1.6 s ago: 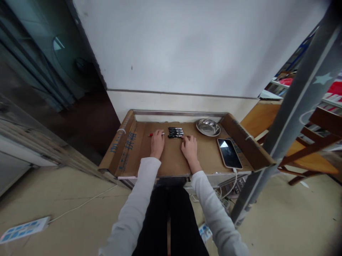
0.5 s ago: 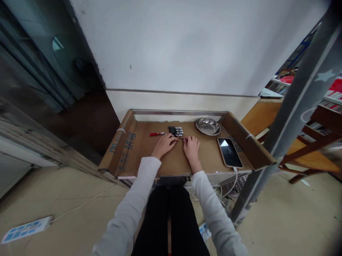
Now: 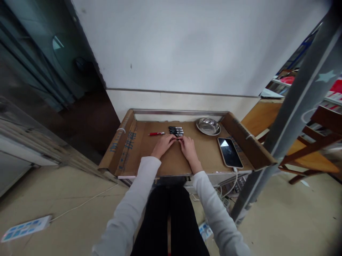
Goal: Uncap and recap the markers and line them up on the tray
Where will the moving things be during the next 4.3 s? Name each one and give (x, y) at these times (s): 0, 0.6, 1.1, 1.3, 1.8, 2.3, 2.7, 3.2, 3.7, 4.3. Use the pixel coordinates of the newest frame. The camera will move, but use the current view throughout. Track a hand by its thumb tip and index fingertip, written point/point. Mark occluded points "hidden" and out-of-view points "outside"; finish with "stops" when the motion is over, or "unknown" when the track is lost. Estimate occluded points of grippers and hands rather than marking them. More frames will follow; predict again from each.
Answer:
black marker: (177, 135) (175, 139) (177, 137) (172, 133) (158, 134) stops
left hand: (175, 141)/(177, 140) (176, 142)/(177, 138) (176, 141)/(177, 137) (171, 136)/(172, 133) (158, 138)/(158, 131) (162, 135)/(164, 133) (176, 148)/(177, 144) (174, 141)/(173, 141) (174, 138)/(175, 138) (178, 142)/(180, 136)
right hand: (181, 141)/(178, 139) (188, 139)/(187, 139) (185, 140)/(183, 136) (180, 144)/(180, 130) (186, 142)/(182, 136) (185, 142)/(183, 139) (184, 141)/(183, 139) (180, 140)/(179, 139) (179, 141)/(176, 140) (186, 139)/(184, 138)

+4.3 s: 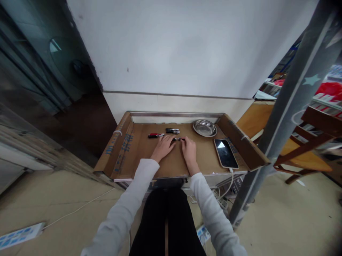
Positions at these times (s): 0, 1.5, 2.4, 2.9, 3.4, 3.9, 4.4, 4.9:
black marker: (175, 139) (156, 138) stops
black marker: (173, 132) (173, 132) (173, 132) (173, 132) (173, 132) (175, 139) (170, 138) (156, 140)
left hand: (175, 144)/(177, 137) (159, 140)/(160, 136) (171, 137)/(171, 137) (174, 138)/(176, 135) (174, 139)/(176, 131) (176, 141)/(176, 139) (172, 140)/(172, 137) (158, 142)/(159, 138)
right hand: (183, 141)/(181, 140) (181, 139)/(178, 133) (179, 138)/(179, 137) (178, 139)/(176, 137) (181, 139)/(180, 138) (186, 140)/(185, 140) (178, 144)/(179, 131) (184, 137)/(183, 135)

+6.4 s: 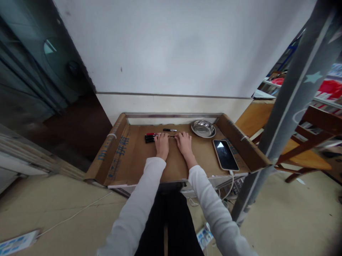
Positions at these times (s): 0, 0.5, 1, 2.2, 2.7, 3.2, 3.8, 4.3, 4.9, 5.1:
black marker: (170, 130) (170, 130) (170, 130) (171, 144) (161, 142) (154, 142) (152, 144) (158, 147) (177, 134) (176, 134)
left hand: (169, 136)/(169, 137) (170, 137)/(171, 136) (171, 135)/(175, 132) (173, 147)/(175, 144) (167, 144)/(168, 141) (161, 145)/(164, 140) (164, 149)/(169, 146) (155, 150)/(155, 147) (179, 134)/(182, 127) (175, 131)/(176, 125)
right hand: (177, 137)/(176, 136) (178, 136)/(177, 136) (179, 136)/(176, 135) (181, 146)/(180, 145) (176, 151)/(179, 135) (177, 149)/(177, 141) (178, 149)/(175, 144) (178, 146)/(175, 144) (178, 133)/(175, 135) (178, 136)/(176, 136)

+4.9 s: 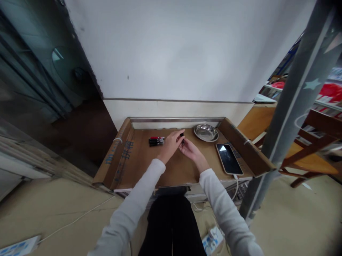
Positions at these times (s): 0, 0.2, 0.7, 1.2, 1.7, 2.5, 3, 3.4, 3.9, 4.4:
black marker: (157, 144) (157, 144) (157, 144) (157, 144) (157, 144) (159, 148) (176, 141) (167, 140) (174, 144) (177, 142)
left hand: (183, 138)/(186, 131) (179, 135)/(180, 129) (172, 142)/(174, 140) (174, 146)/(177, 143) (175, 142)/(176, 140) (159, 150)/(160, 148) (177, 139)/(176, 134) (161, 137)/(159, 134) (175, 147)/(176, 146) (173, 144)/(175, 143)
right hand: (181, 137)/(179, 139) (182, 140)/(180, 140) (180, 145)/(177, 141) (180, 150)/(181, 147) (182, 143)/(179, 142) (176, 145)/(174, 144) (178, 141)/(177, 140) (183, 145)/(181, 141) (180, 148)/(177, 144) (183, 150)/(183, 149)

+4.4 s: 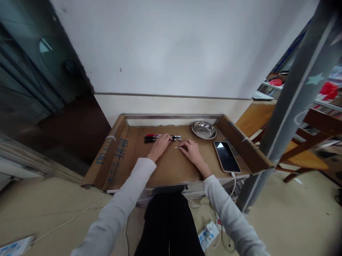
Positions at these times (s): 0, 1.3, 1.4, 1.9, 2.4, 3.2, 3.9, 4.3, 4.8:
black marker: (152, 141) (153, 141) (153, 141) (163, 146) (173, 142) stops
left hand: (170, 141)/(172, 140) (150, 145)/(149, 139) (150, 145)/(150, 139) (160, 149)/(161, 146) (173, 141)/(172, 135) (170, 146)/(171, 145) (173, 149)/(174, 148) (167, 142)/(168, 141) (150, 144)/(150, 141)
right hand: (181, 148)/(180, 147) (174, 147)/(172, 146) (173, 147)/(171, 146) (173, 142)/(170, 141) (175, 145)/(173, 143) (176, 150)/(172, 148) (178, 147)/(176, 146) (179, 145)/(177, 142) (178, 147)/(177, 145)

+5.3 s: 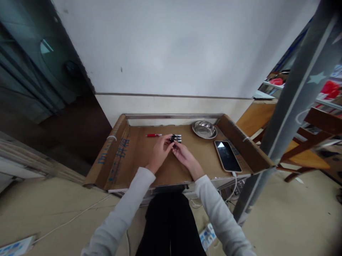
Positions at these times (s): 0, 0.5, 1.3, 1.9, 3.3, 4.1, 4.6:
red marker: (154, 135) (154, 135) (154, 135) (154, 135) (169, 144) (166, 151) (174, 145)
black marker: (173, 140) (174, 143) (176, 147) (175, 146) (173, 143) stops
left hand: (173, 144)/(172, 136) (169, 140)/(169, 134) (170, 148)/(169, 146) (173, 151)/(175, 148) (166, 145)/(168, 143) (159, 149)/(159, 147) (171, 148)/(172, 148)
right hand: (174, 141)/(173, 140) (178, 143)/(175, 140) (186, 145)/(183, 140) (182, 151)/(180, 150) (181, 140)/(177, 138) (183, 145)/(180, 141) (178, 148)/(173, 143)

